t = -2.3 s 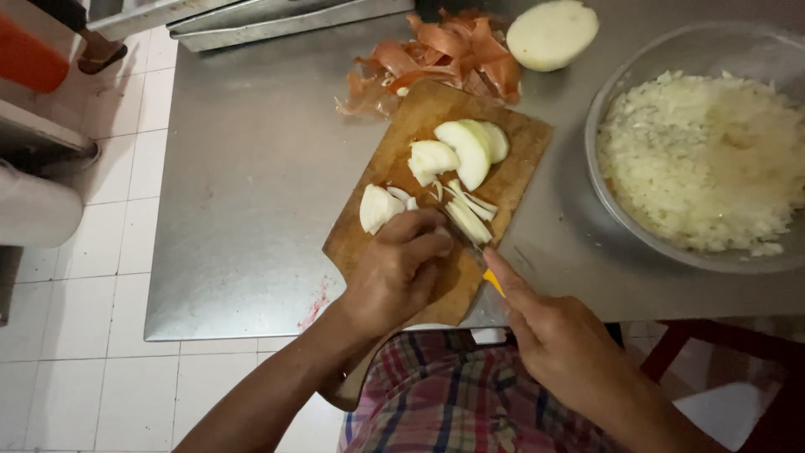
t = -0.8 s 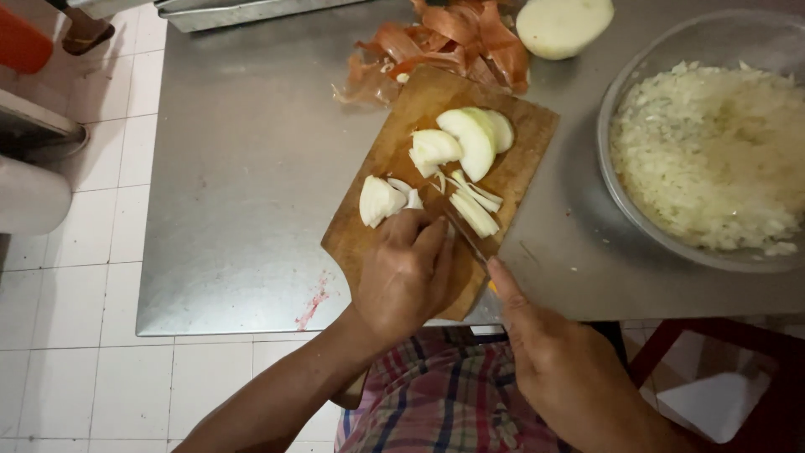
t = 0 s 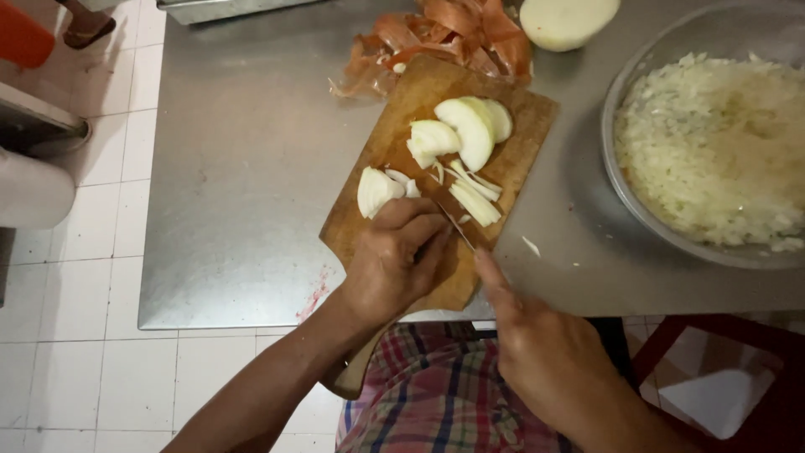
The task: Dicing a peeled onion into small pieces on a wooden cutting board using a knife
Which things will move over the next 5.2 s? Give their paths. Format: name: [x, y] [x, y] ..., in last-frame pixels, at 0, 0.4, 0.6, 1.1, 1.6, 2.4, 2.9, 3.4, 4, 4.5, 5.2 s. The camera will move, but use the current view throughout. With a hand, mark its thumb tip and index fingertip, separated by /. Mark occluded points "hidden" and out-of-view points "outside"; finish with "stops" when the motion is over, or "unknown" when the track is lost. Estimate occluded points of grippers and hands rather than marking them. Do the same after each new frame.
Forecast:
yellow-handled knife: [470, 245] [511, 227] [537, 213] [561, 209] [491, 250] [470, 233] [472, 233] [464, 240] [466, 249] [470, 242] [460, 226]
left hand: [451, 228]/[449, 224] [470, 241]/[469, 226] [535, 264]/[530, 259] [532, 264]/[524, 270] [432, 223]/[433, 220] [438, 236]/[435, 229] [434, 225]/[436, 210] [429, 230]/[434, 224] [431, 233]/[429, 223] [433, 226]/[436, 217] [436, 224]/[430, 226]
right hand: [513, 334]/[478, 252] [552, 285]/[525, 217] [579, 282]/[552, 193] [598, 277]/[577, 189] [526, 309]/[502, 244] [512, 311]/[480, 235] [505, 292]/[484, 228] [515, 325]/[476, 248] [515, 337]/[480, 256] [501, 310]/[481, 239] [513, 307]/[474, 231]

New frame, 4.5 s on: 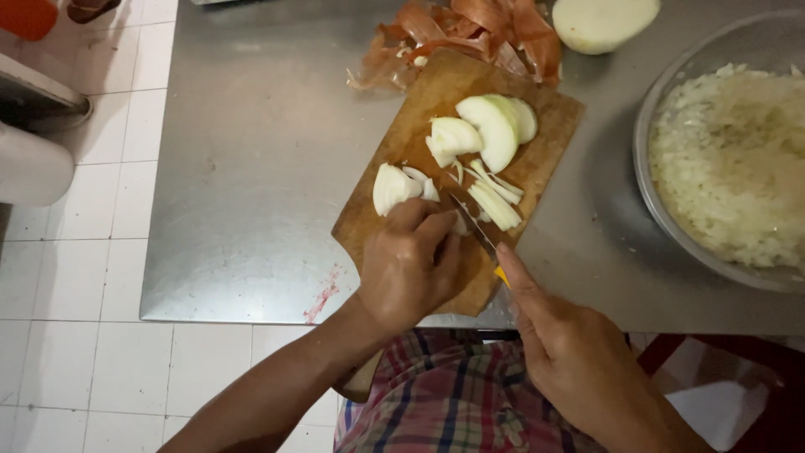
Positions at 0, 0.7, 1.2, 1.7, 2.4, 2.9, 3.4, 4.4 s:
yellow-handled knife: [488, 248] [478, 230] [483, 243] [492, 247] [487, 246] [486, 248] [480, 251] [476, 276]
left hand: [453, 230]/[455, 221] [455, 228]/[449, 230] [459, 228]/[449, 236] [465, 223]/[462, 219] [464, 220]/[463, 221] [456, 224]/[457, 223] [450, 225]/[453, 231] [456, 184]/[473, 167]
right hand: [516, 319]/[499, 245] [528, 316]/[491, 235] [529, 337]/[495, 254] [522, 321]/[503, 246] [515, 316]/[499, 243] [512, 320]/[498, 246] [510, 326]/[493, 251] [509, 345]/[492, 281]

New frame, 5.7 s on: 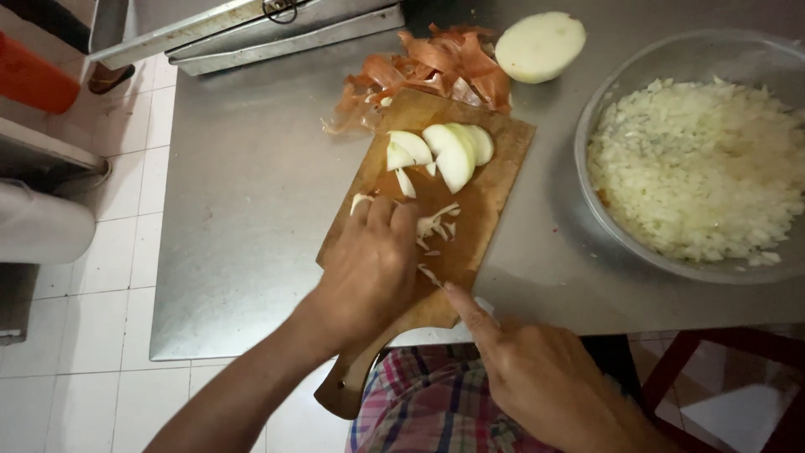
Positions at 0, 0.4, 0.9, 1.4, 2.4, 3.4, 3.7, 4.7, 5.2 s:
yellow-handled knife: [439, 283] [442, 287] [446, 284] [467, 269] [463, 247] [490, 245] [482, 247] [470, 229] [468, 264]
bunch of sliced onion strips: [425, 226] [436, 222] [422, 229] [405, 237] hidden hidden hidden hidden [387, 239]
left hand: [398, 243]/[409, 231] [425, 234]/[429, 216] [418, 207]/[411, 213] [393, 232]/[402, 222] [448, 237]/[425, 234] [453, 221]/[445, 222] [450, 216]/[441, 227] [450, 220]/[441, 219] [383, 260]/[366, 222]
right hand: [499, 352]/[449, 286] [503, 357]/[452, 285] [501, 355]/[459, 290] [519, 339]/[487, 280] [501, 327]/[476, 250] [511, 305]/[504, 242] [512, 320]/[492, 246] [498, 275]/[475, 218] [504, 321]/[481, 262]

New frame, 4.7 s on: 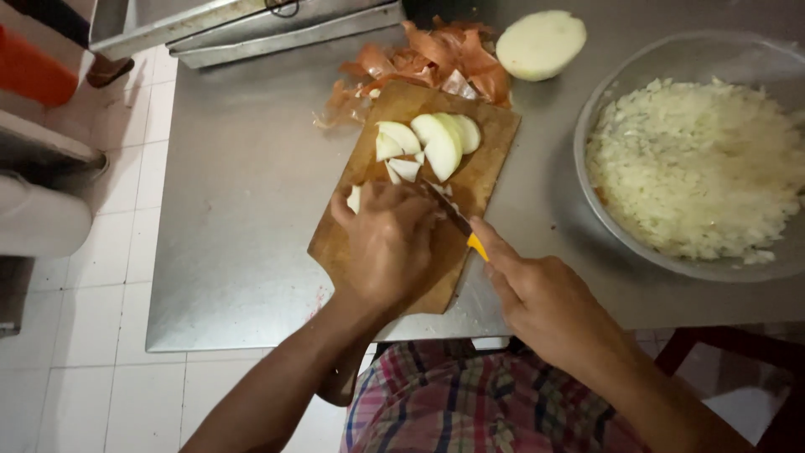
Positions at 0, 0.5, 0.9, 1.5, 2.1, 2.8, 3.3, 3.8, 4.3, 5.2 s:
yellow-handled knife: [465, 229] [462, 264] [458, 261] [461, 258] [461, 256] [465, 246] [459, 238] [462, 247] [449, 229] [450, 232]
bunch of sliced onion strips: hidden [383, 238] [382, 244] [392, 240] [422, 245] [426, 228] [428, 230] [423, 228] stops
left hand: [445, 220]/[436, 219] [378, 259]/[362, 221] [385, 265]/[364, 229] [387, 252]/[385, 231] [422, 257]/[416, 229] [433, 239]/[423, 228] [433, 247]/[424, 246] [419, 231]/[416, 247] stops
right hand: [492, 275]/[470, 219] [497, 321]/[475, 262] [488, 314]/[471, 255] [492, 312]/[471, 250] [493, 316]/[472, 256] [501, 308]/[477, 246] [504, 310]/[474, 242] [510, 320]/[477, 254] [478, 276]/[458, 220] [486, 285]/[463, 223]

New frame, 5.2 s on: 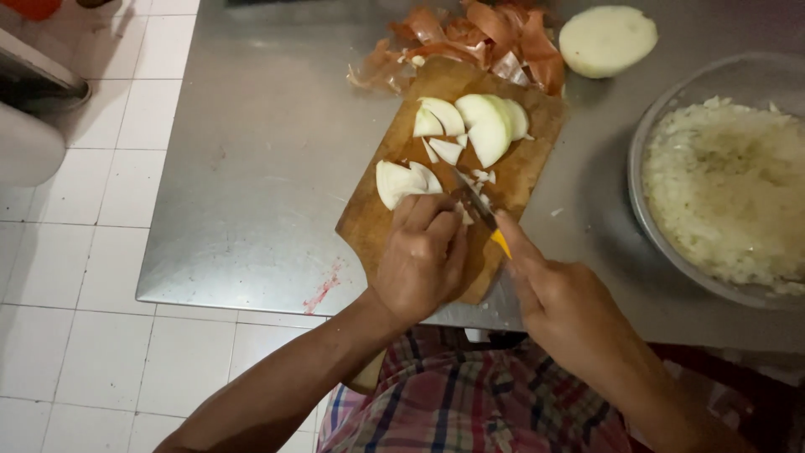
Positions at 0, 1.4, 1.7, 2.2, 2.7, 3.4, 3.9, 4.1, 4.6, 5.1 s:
yellow-handled knife: [487, 219] [471, 221] [489, 229] [490, 247] [487, 242] [483, 242] [486, 234] [478, 248] [464, 231] [470, 247]
left hand: [462, 218]/[456, 231] [473, 225]/[465, 227] [468, 232]/[460, 215] [460, 218]/[455, 222] [455, 217]/[452, 228] [453, 217]/[456, 217] [452, 221]/[452, 217] [462, 226]/[451, 225] [447, 224]/[447, 230] [443, 225]/[444, 226]
right hand: [517, 279]/[502, 212] [508, 291]/[488, 218] [516, 288]/[502, 222] [534, 330]/[507, 252] [525, 321]/[503, 250] [534, 334]/[498, 251] [508, 288]/[495, 225] [513, 324]/[494, 250] [510, 310]/[480, 228] [506, 322]/[483, 251]

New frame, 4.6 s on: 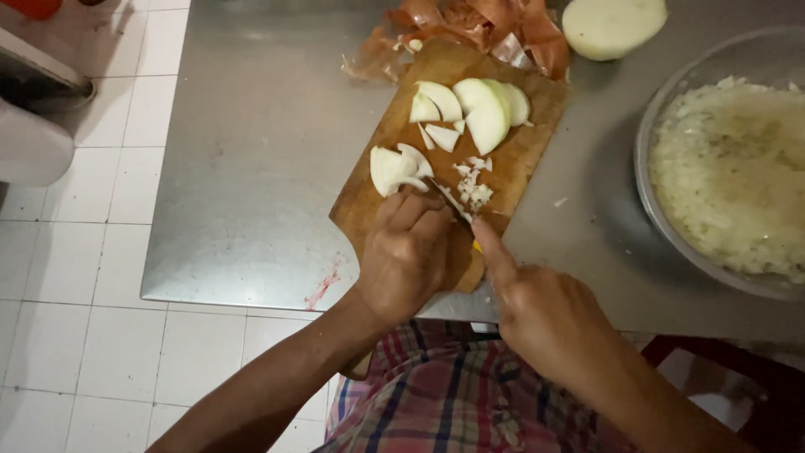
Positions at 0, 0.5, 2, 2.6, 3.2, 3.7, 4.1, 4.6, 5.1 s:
yellow-handled knife: [464, 223] [470, 239] [479, 232] [447, 227] [460, 249] [472, 247] [453, 250] [455, 249] [464, 248]
bunch of sliced onion strips: [450, 209] [449, 213] [432, 218] [433, 215] [440, 225] [430, 227] [437, 231] [438, 229] [425, 213]
left hand: [446, 217]/[446, 223] [442, 218]/[442, 219] [430, 223]/[431, 226] [429, 221]/[429, 227] [426, 226]/[429, 223] [417, 232]/[428, 226] [416, 228]/[422, 232] [420, 232]/[426, 225] [419, 228]/[419, 229]
right hand: [512, 302]/[480, 219] [508, 315]/[483, 243] [508, 292]/[492, 222] [505, 316]/[466, 236] [510, 320]/[477, 251] [507, 306]/[486, 234] [504, 326]/[468, 253] [504, 327]/[469, 248] [504, 319]/[477, 246]

